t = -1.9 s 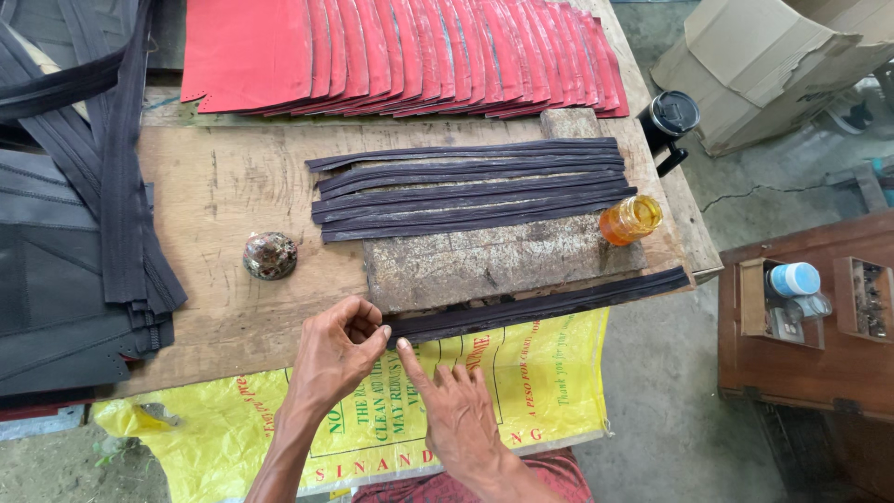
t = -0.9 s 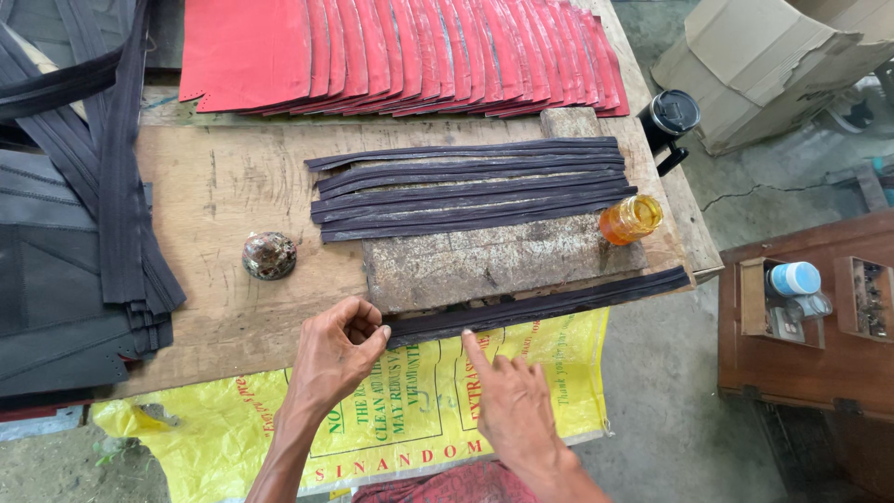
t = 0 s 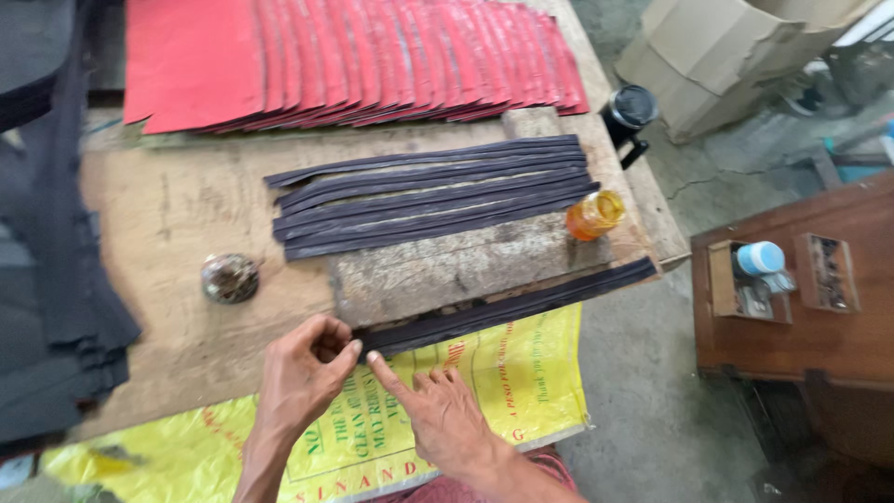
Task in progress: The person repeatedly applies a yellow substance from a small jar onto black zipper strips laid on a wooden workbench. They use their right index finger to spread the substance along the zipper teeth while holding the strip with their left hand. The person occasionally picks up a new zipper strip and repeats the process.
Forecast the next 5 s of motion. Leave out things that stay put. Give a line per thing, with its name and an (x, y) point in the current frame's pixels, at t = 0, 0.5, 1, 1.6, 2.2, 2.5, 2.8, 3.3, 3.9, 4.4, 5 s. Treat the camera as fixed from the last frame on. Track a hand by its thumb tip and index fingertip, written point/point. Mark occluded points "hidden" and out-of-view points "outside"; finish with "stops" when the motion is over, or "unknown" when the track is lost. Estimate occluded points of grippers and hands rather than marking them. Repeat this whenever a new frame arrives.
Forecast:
black zipper strip: (506, 309) (518, 311) (600, 299) (815, 239) (535, 301) stops
left hand: (354, 345)/(345, 341) (371, 352)/(364, 346) (514, 357)/(534, 335) (699, 369)/(706, 235) (415, 348)/(418, 313) (415, 328)/(400, 315) (414, 329)/(396, 318) (409, 327)/(390, 316) (401, 336)/(383, 322) (405, 339)/(387, 325) (406, 342)/(392, 321)
right hand: (418, 411)/(379, 355) (672, 315)/(676, 282) (585, 348)/(563, 256) (854, 189)/outside (679, 264)/(706, 234) (674, 271)/(704, 250) (674, 271)/(701, 252) (669, 268)/(706, 245) (624, 280)/(694, 253) (591, 296)/(673, 248) (564, 303)/(616, 265)

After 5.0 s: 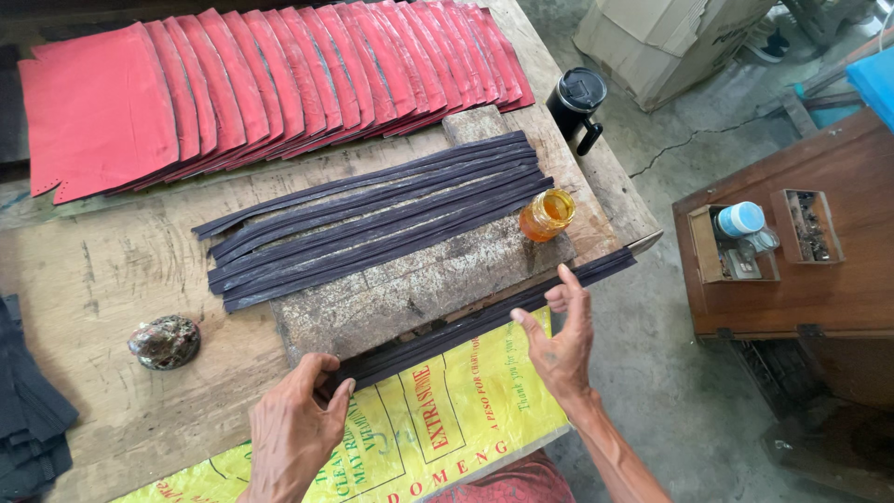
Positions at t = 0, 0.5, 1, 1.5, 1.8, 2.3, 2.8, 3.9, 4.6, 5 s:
right hand: (517, 315)/(563, 269) (468, 342)/(499, 293) (443, 383)/(422, 356) (530, 293)/(519, 297) (588, 243)/(555, 218) (593, 241)/(563, 214) (620, 229)/(595, 237) (614, 317)/(627, 261) (609, 322)/(585, 282) (641, 310)/(626, 262)

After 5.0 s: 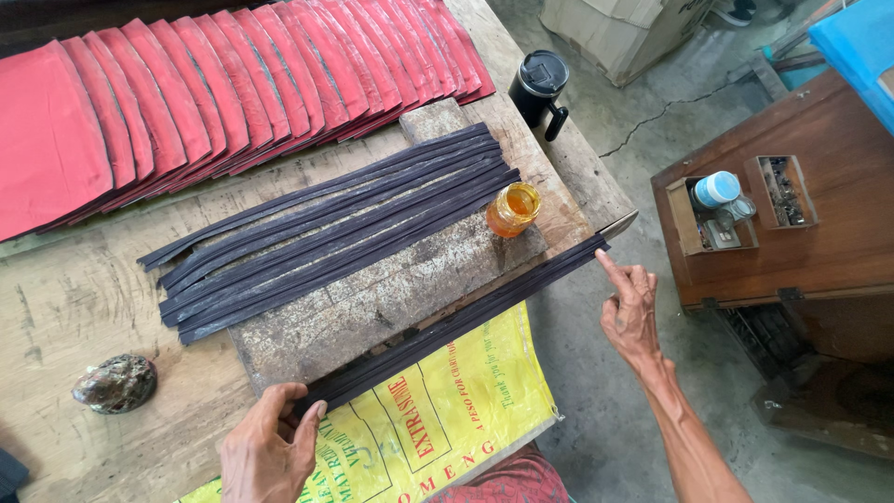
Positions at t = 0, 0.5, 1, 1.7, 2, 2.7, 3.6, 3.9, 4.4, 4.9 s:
right hand: (618, 302)/(600, 254) (568, 330)/(536, 296) (558, 240)/(543, 210) (572, 218)/(537, 201) (592, 236)/(558, 249) (549, 345)/(556, 281) (519, 359)/(488, 321) (511, 370)/(479, 327) (547, 314)/(521, 294) (562, 221)/(529, 211)

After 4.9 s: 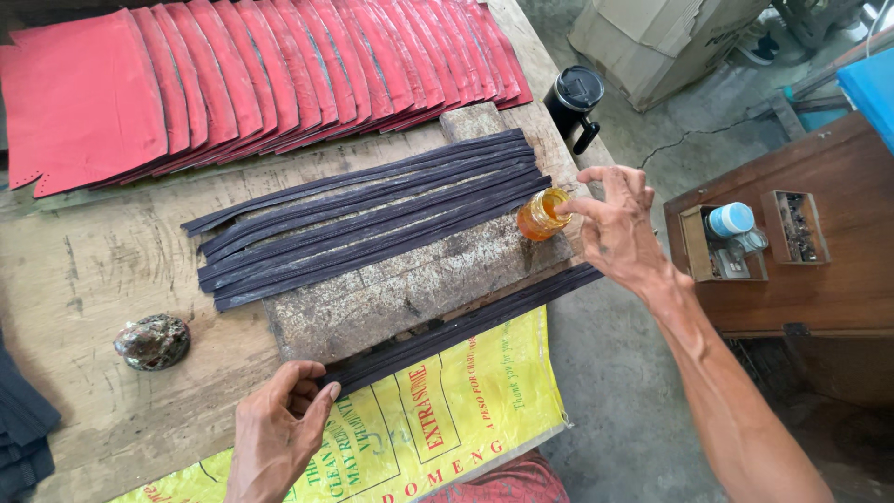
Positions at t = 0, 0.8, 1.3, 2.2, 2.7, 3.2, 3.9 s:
right hand: (591, 227)/(561, 214) (594, 273)/(590, 263) (489, 388)/(515, 315) (470, 410)/(431, 358) (526, 378)/(508, 322) (475, 407)/(443, 349) (597, 241)/(561, 212)

